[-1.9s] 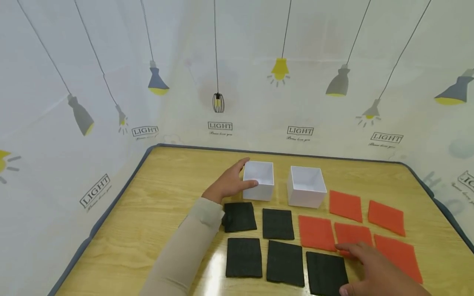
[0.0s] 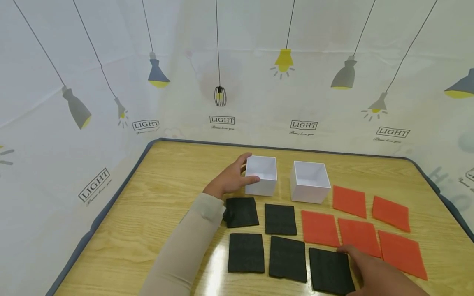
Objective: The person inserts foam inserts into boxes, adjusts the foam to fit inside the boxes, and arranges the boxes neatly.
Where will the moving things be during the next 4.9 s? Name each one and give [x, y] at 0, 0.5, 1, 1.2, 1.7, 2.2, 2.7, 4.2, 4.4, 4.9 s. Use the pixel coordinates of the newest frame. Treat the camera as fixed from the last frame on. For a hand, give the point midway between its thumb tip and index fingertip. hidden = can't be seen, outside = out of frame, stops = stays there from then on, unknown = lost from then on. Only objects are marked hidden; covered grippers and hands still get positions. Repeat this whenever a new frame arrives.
black square foam insert: [331, 271] [332, 269] [331, 262] [331, 257] [327, 248] [320, 238] [309, 221] [289, 185] [285, 182] [277, 174]
right hand: [332, 265] [334, 257] [337, 253] [336, 249] [331, 242] [324, 234] [313, 217] [294, 185] [291, 181] [285, 174]

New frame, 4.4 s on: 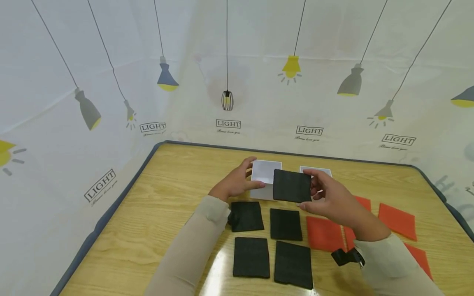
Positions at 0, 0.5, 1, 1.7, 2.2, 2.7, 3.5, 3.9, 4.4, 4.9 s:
black square foam insert: [293, 187] [284, 179] [278, 174] [271, 169] [269, 168] [268, 169] stops
right hand: [298, 186] [291, 179] [285, 173] [278, 167] [276, 166] [275, 167] [272, 171] [271, 177] [268, 184] [264, 185]

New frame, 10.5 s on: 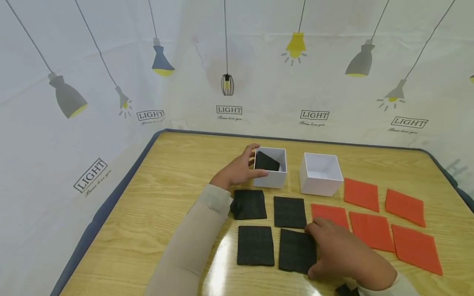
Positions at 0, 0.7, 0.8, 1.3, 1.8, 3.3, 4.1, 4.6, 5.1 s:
black square foam insert: [298, 252] [299, 252] [299, 251] [297, 244] [292, 233] [288, 208] [281, 185] [275, 173] [273, 161]
right hand: [302, 250] [303, 250] [304, 249] [301, 240] [297, 228] [295, 203] [288, 182] [283, 171] [281, 161]

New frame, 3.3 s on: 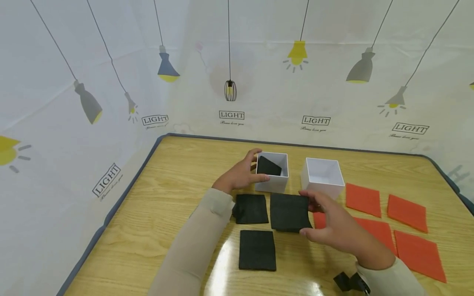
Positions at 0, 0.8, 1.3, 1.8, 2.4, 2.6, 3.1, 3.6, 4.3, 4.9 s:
black square foam insert: [290, 212] [282, 189] [277, 177] [274, 165] [275, 162] [274, 161] [272, 164] stops
right hand: [296, 207] [290, 186] [285, 175] [283, 165] [285, 161] [284, 161] [281, 161] [279, 164] [268, 179] [267, 180]

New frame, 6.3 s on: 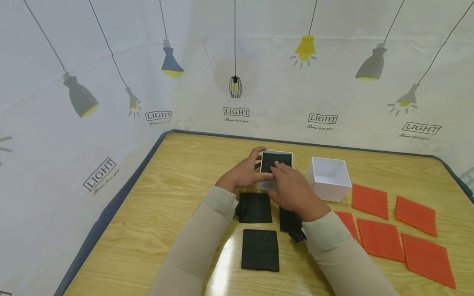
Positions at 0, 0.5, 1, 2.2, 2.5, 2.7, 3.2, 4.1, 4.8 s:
right hand: [269, 178] [269, 178] [268, 177] [270, 203] [268, 219] [267, 227] [267, 242] [266, 248] [268, 240]

